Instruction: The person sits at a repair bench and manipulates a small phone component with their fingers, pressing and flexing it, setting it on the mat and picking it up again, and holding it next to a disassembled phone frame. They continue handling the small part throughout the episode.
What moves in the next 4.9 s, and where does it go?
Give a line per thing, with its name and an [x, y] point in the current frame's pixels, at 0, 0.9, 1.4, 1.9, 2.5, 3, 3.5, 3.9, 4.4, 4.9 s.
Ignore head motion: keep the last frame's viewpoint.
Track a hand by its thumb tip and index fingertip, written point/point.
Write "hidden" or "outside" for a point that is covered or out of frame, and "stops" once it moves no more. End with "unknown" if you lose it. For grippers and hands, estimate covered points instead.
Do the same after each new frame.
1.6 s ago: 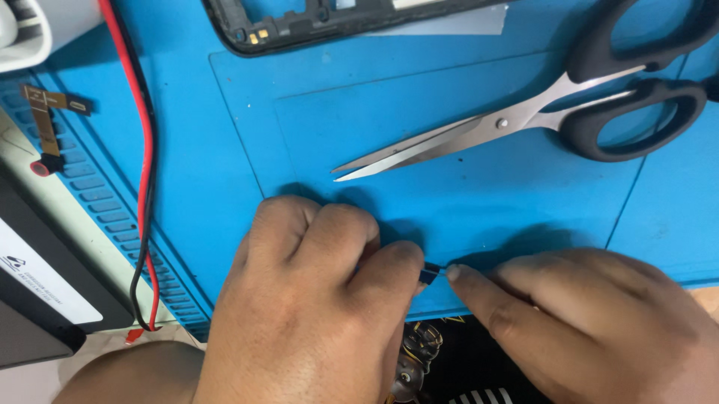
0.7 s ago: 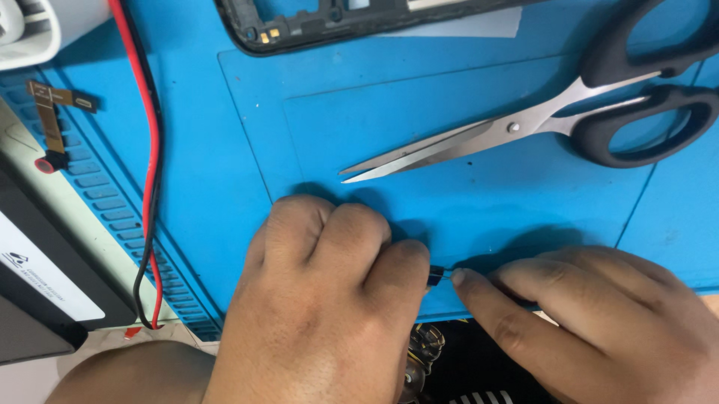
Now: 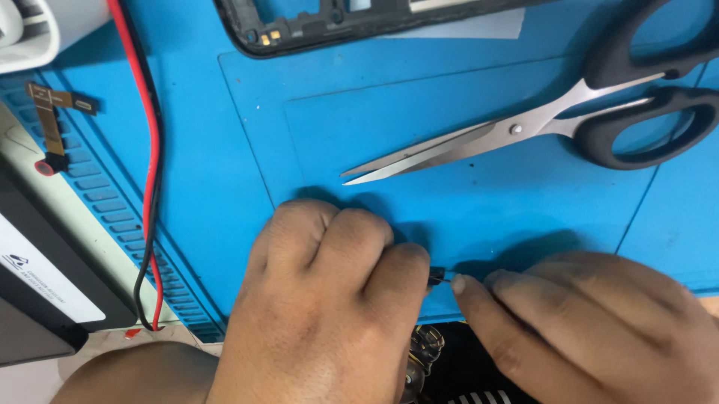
small phone component with flex cable: [436, 275] [436, 276] [438, 277] [441, 282] [433, 281] [473, 354] [481, 396] [484, 384] [478, 326] [485, 308]
small scalpel blade: [448, 277] [447, 275] [451, 276] [498, 257] [501, 254] [504, 251] [517, 254] stops
left hand: [406, 306]/[410, 259] [408, 299]/[411, 256] [409, 306]/[416, 263] [407, 319]/[418, 273] [416, 298]/[423, 275] [477, 384]/[483, 346] outside outside [484, 352]/[481, 358] [465, 368]/[479, 315]
right hand: [491, 341]/[467, 288] [495, 319]/[467, 284] [512, 340]/[474, 284] [525, 299]/[520, 262] [456, 294]/[457, 274] [489, 345]/[492, 313] [499, 374]/[494, 354] [509, 370]/[495, 357] [500, 318]/[508, 271] [523, 289]/[526, 252]

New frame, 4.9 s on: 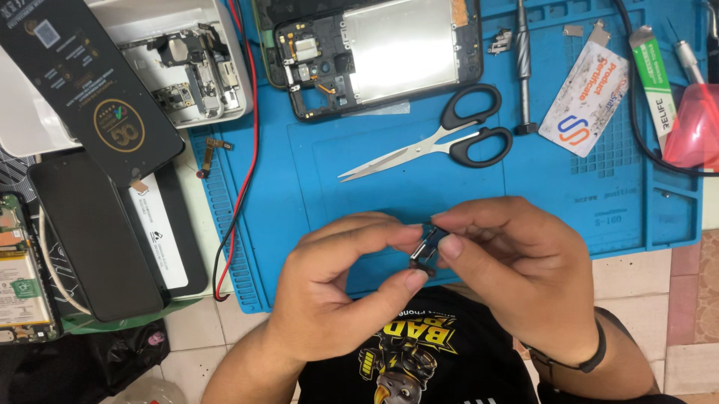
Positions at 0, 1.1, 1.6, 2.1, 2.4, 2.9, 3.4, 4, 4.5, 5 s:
small phone component with flex cable: [426, 248] [426, 243] [453, 276] [475, 311] [473, 303] [451, 286] [443, 292] [445, 278] [441, 272] [446, 265]
left hand: [414, 279]/[413, 234] [411, 263]/[412, 232] [433, 304]/[437, 265] [460, 345]/[465, 306] [457, 335]/[461, 307] [439, 309]/[438, 273] [432, 311]/[398, 266] [431, 297]/[431, 280] [428, 290]/[424, 266] [446, 293]/[441, 261]
right hand: [453, 245]/[450, 220] [444, 243]/[446, 221] [486, 282]/[476, 258] [494, 303]/[496, 290] [486, 299]/[491, 285] [469, 290]/[469, 272] [462, 297]/[464, 282] [455, 277]/[456, 266] [458, 277]/[453, 259] [462, 271]/[460, 254]

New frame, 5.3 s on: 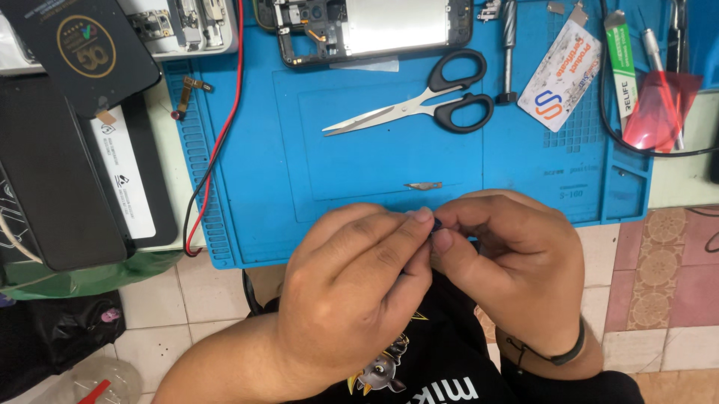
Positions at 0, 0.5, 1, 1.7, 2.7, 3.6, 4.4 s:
left hand: [424, 245]/[427, 214] [428, 235]/[433, 206] [429, 232]/[433, 207] [441, 231]/[439, 203] [434, 222]/[428, 196] [438, 215]/[436, 188] [436, 227]/[427, 200]
right hand: [437, 236]/[441, 221] [441, 228]/[446, 199] [445, 227]/[450, 204] [453, 218]/[456, 201] [441, 206]/[439, 188] [450, 197]/[448, 184] [450, 213]/[445, 190]

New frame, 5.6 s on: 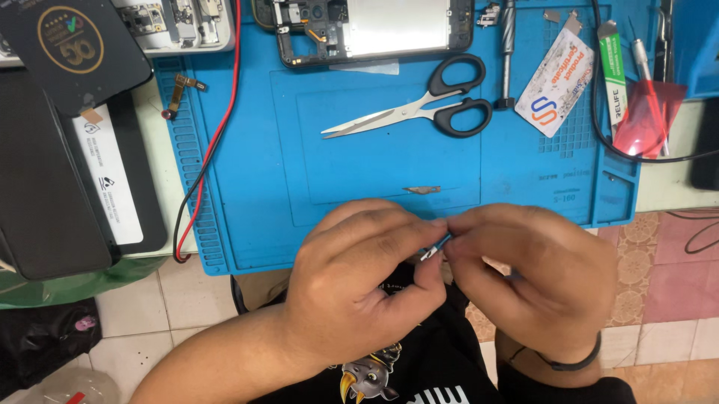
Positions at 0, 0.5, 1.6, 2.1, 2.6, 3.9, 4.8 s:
small phone component with flex cable: [435, 247] [444, 270] [458, 261] [446, 239] [438, 255] [390, 249] [393, 243]
left hand: [440, 254]/[440, 223] [444, 284]/[452, 249] [443, 259]/[444, 222] [436, 248]/[422, 193] [419, 267]/[425, 212] [379, 258]/[315, 267] [384, 258]/[339, 248]
right hand: [449, 246]/[467, 233] [451, 274]/[471, 264] [457, 266]/[470, 263] [446, 258]/[453, 219] [445, 270]/[455, 239] [398, 262]/[402, 237] [411, 255]/[407, 229]

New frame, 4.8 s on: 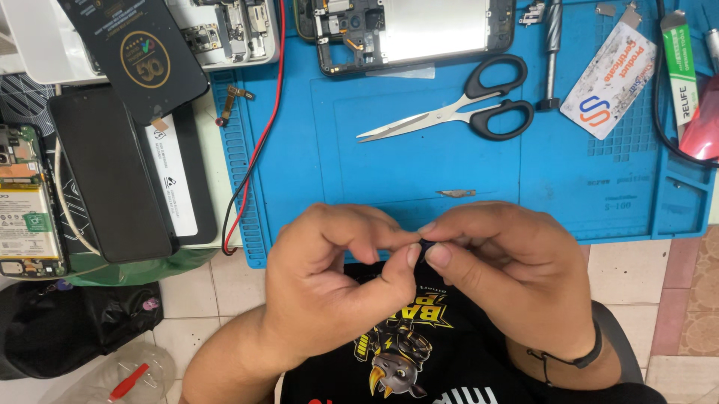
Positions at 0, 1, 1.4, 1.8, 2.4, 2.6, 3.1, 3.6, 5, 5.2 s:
small phone component with flex cable: [424, 246] [378, 224] [395, 182] [403, 187] [396, 187] [397, 186] [402, 201] stops
small scalpel blade: [456, 193] [456, 193] [456, 194] [456, 196] [451, 197] [442, 198] [419, 200] stops
left hand: [413, 259]/[369, 248] [335, 229]/[312, 221] [378, 226]/[364, 213] [410, 219]/[390, 185] [404, 238]/[397, 200] [403, 258]/[399, 211] [410, 258]/[408, 210] [414, 249]/[408, 207] [411, 243]/[409, 206] [410, 245]/[407, 205]
right hand: [442, 258]/[438, 232] [397, 231]/[401, 219] [411, 197]/[424, 193] [485, 205]/[490, 184] [467, 213]/[465, 194] [455, 217]/[458, 204] [437, 222]/[442, 211] [431, 224]/[438, 216] stops

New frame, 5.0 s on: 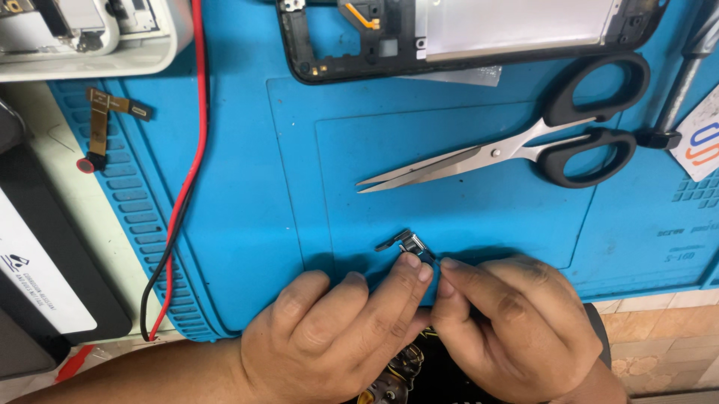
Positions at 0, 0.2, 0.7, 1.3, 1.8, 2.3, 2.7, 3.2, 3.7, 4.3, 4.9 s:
small phone component with flex cable: [410, 244] [410, 243] [410, 243] [409, 242] [407, 245] [421, 256] [424, 257] [424, 257] [431, 256] hidden hidden
left hand: [424, 309]/[422, 260] [423, 310]/[419, 259] [418, 310]/[417, 258] [422, 307]/[414, 258] [427, 308]/[417, 259] [417, 281]/[414, 230] [407, 283]/[420, 232] [394, 284]/[420, 232] [384, 284]/[405, 247] [392, 288]/[387, 271] [394, 296]/[390, 268]
right hand: [445, 271]/[455, 266] [445, 270]/[456, 267] [446, 270]/[454, 266] [452, 286]/[445, 267] [457, 273]/[455, 251] [456, 274]/[451, 258] [464, 278]/[448, 266] [462, 280]/[458, 259] [461, 274]/[457, 253] [458, 291]/[464, 278] [461, 296]/[447, 272]

